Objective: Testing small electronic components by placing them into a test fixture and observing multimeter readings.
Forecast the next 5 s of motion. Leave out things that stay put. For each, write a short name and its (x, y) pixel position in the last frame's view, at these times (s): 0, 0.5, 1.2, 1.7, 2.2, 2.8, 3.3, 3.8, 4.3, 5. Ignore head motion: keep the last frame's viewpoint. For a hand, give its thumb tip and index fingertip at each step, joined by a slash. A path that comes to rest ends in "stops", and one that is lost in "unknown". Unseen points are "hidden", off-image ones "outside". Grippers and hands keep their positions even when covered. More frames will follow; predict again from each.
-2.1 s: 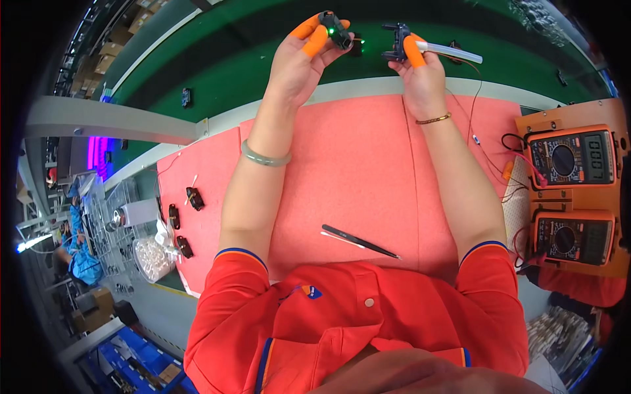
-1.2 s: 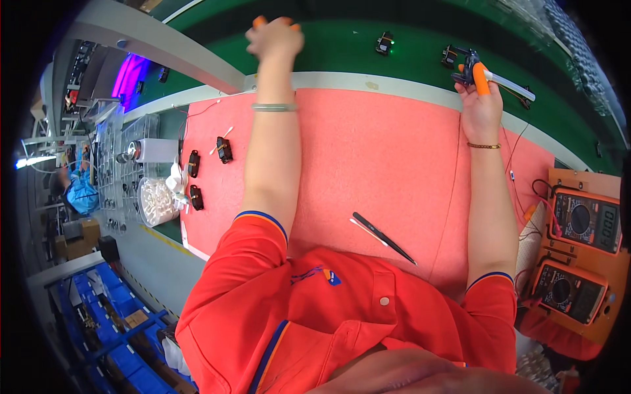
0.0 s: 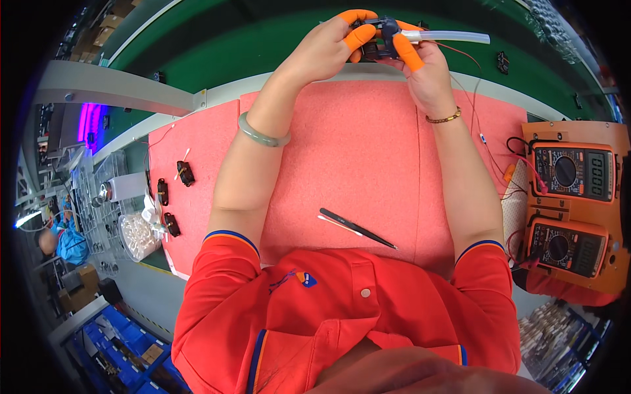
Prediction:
dark test fixture with white tube and wires: (390, 37) (405, 32) (390, 27) (387, 28) (386, 25) (395, 27) (417, 34) (411, 33) (414, 35) (406, 31)
small black electronic component: (370, 43) (393, 30) (404, 38) (395, 34) (393, 33) (386, 32) (351, 11) (340, 13) (367, 29) (367, 29)
small black electronic component: (158, 77) (158, 77) (158, 77) (158, 77) (158, 77) (158, 77) (158, 77) (158, 77) (221, 47) (390, 27)
left hand: (375, 33)/(371, 26) (361, 21)/(363, 7) (360, 33)/(361, 21) (352, 33)/(354, 22) (355, 32)/(358, 22) (373, 37)/(369, 24) (346, 16)/(348, 5) (330, 12)/(336, 12) (231, 38)/(226, 33) (374, 39)/(371, 19)
right hand: (401, 38)/(391, 26) (415, 34)/(403, 24) (398, 35)/(393, 26) (389, 37)/(388, 27) (390, 36)/(386, 26) (400, 38)/(394, 26) (424, 32)/(418, 22) (419, 34)/(413, 26) (422, 37)/(415, 29) (411, 34)/(403, 26)

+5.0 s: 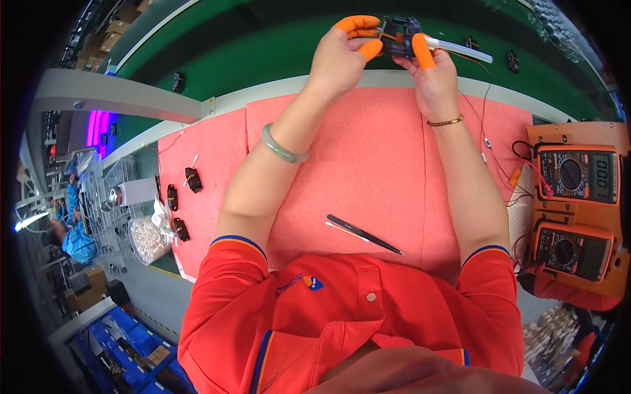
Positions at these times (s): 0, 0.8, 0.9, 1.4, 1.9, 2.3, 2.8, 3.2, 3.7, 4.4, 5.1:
dark test fixture with white tube and wires: (411, 37) (410, 37) (407, 37) (413, 36) (415, 41) (417, 40) (411, 42) (407, 73) (403, 167) hidden hidden
small black electronic component: (393, 35) (406, 38) (424, 38) (474, 51) (472, 59) (478, 59) (456, 66) (415, 155) (376, 330) (279, 275) (211, 278)
small black electronic component: (178, 81) (297, 45) (316, 43) (374, 42) (384, 49) (388, 48) (310, 45) (345, 134) (341, 140) (334, 150) (334, 150)
left hand: (379, 47)/(376, 26) (204, 65)/(202, 62) (200, 70)/(199, 64) (338, 43)/(349, 30) (348, 48)/(358, 37) (352, 46)/(364, 36) (308, 44)/(302, 30) (341, 122)/(339, 99) (383, 165)/(381, 133) (289, 183)/(291, 155) (304, 170)/(306, 143)
right hand: (416, 41)/(408, 33) (417, 39)/(411, 28) (412, 39)/(405, 27) (410, 37)/(408, 24) (398, 43)/(400, 28) (401, 41)/(403, 23) (405, 40)/(409, 26) (414, 70)/(411, 52) (411, 160)/(405, 135) (382, 208)/(392, 195) (158, 185)/(159, 172)

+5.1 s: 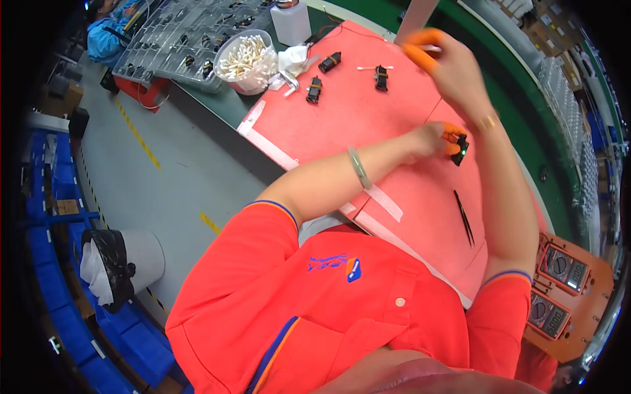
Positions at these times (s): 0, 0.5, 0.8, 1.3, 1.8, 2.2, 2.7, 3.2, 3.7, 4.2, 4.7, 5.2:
dark test fixture with white tube and wires: hidden hidden hidden (500, 225) (500, 225) (500, 225) (500, 225) (500, 225) (501, 223) (501, 222) (501, 220) (553, 159)
small black electronic component: (459, 149) hidden hidden hidden (453, 149) (450, 145) (451, 148) (450, 148) (450, 150) (451, 148) (456, 151) (529, 140)
cotton swab: hidden hidden hidden hidden (481, 144) (472, 142) (472, 142) (467, 144) (470, 143) (472, 197) stops
left hand: (456, 151)/(462, 138) (475, 152)/(478, 124) (470, 158)/(478, 130) (449, 132)/(458, 132) (452, 148)/(461, 138) (450, 139)/(457, 137) (451, 142)/(457, 140) (451, 144)/(456, 141) (450, 145)/(455, 141) (450, 145)/(456, 137) (454, 148)/(461, 135) (527, 142)/(531, 134)
right hand: (414, 50)/(415, 46) outside outside outside (483, 146)/(480, 135) (471, 146)/(471, 137) (472, 143)/(471, 136) (469, 147)/(467, 140) (472, 147)/(470, 140) (480, 204)/(488, 192) (506, 203)/(509, 204) (551, 151)/(554, 162)

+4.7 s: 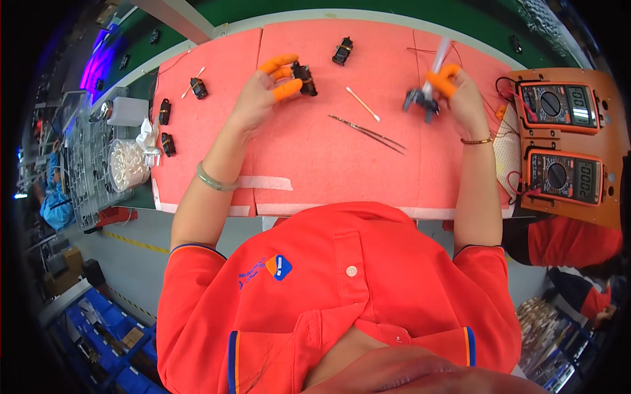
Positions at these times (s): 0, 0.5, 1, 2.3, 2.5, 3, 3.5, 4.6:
dark test fixture with white tube and wires: (422, 100) outside outside (454, 26) (434, 103) (435, 109) stops
small black electronic component: (304, 79) outside outside (401, 10) (422, 27) (440, 124) (436, 148) (435, 147)
left hand: (295, 79)/(298, 59) outside outside (398, 5)/outside (415, 28)/(429, 13) (433, 121)/(448, 102) (431, 146)/(446, 131) (433, 144)/(448, 133)
right hand: (423, 75)/(431, 73) outside outside (446, 21)/(439, 26) (437, 103)/(444, 104) (499, 167)/(503, 161) (500, 164)/(503, 154) (482, 157)/(490, 150)

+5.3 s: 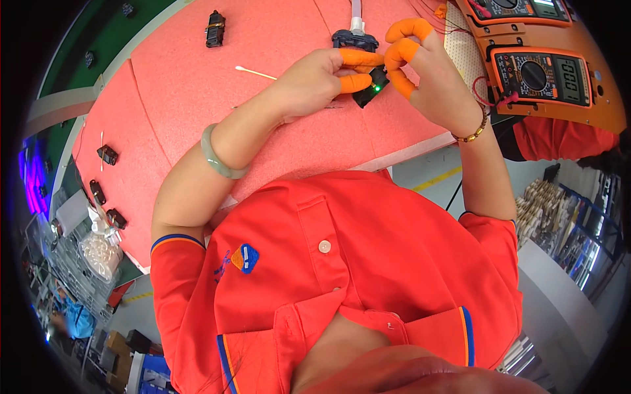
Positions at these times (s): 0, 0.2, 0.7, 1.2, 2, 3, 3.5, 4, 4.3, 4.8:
dark test fixture with white tube and wires: (355, 40) (355, 40) (355, 40) (355, 40) (355, 40) (355, 40) (355, 40) (355, 40) (355, 40) (354, 55)
small black electronic component: (372, 87) (372, 88) (364, 81) (363, 81) (370, 84) (76, 289) (53, 241) hidden hidden hidden
small black electronic component: hidden hidden hidden hidden (118, 18) (118, 18) (118, 18) (118, 18) (118, 18) outside
black component with blue circuit board: hidden hidden hidden hidden hidden hidden outside (172, 17) (214, 112) (209, 124)
left hand: (368, 84)/(379, 65) (369, 82)/(379, 64) (363, 64)/(378, 61) (361, 63)/(376, 64) (371, 77)/(387, 72) (79, 291)/(75, 293) (58, 242)/(53, 244) (54, 244)/(50, 242) unknown
right hand: (396, 73)/(394, 64) (396, 69)/(391, 61) (396, 72)/(393, 65) (395, 74)/(386, 66) (397, 35)/(392, 15) outside outside (219, 15)/(193, 4) (248, 114)/(220, 98) (353, 41)/(361, 36)

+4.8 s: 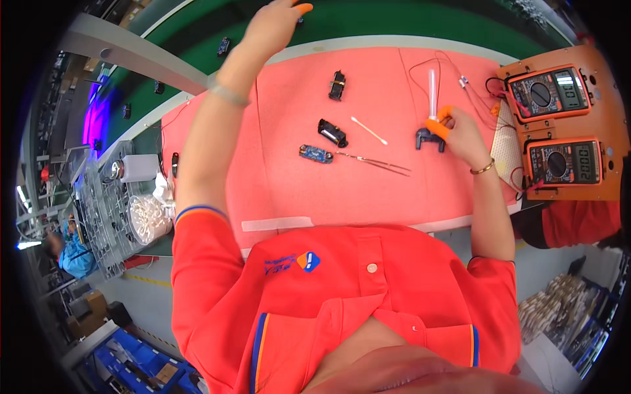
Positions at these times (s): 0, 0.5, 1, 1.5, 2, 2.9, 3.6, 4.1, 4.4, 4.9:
dark test fixture with white tube and wires: (430, 137) (385, 5) (380, 27) (398, 10) (400, 7) (400, 12) (397, 14) (395, 12) (397, 7) (421, 8)
small black electronic component: (337, 86) (337, 86) (337, 86) (337, 86) (366, 7) (372, 15) (377, 15) (380, 8) (392, 8) (411, 8)
small black electronic component: (299, 18) (360, 19) (363, 32) (385, 13) (376, 10) (377, 14) (377, 19) (384, 18) (383, 15) (382, 13)
left hand: (306, 12)/outside (363, 16)/(361, 8) (365, 19)/(361, 9) (335, 71)/(335, 51) (364, 15)/(363, 7) (365, 18)/(368, 14) (378, 20)/(379, 16) (377, 16)/(378, 12) (378, 17)/(376, 9) (377, 9)/outside
right hand: (432, 125)/(438, 123) (395, 7)/outside (382, 11)/(380, 8) outside (396, 8)/(395, 4) (399, 11)/(396, 8) (396, 11)/(395, 13) (401, 13)/(399, 9) (405, 9)/(406, 4) (423, 6)/(422, 3)

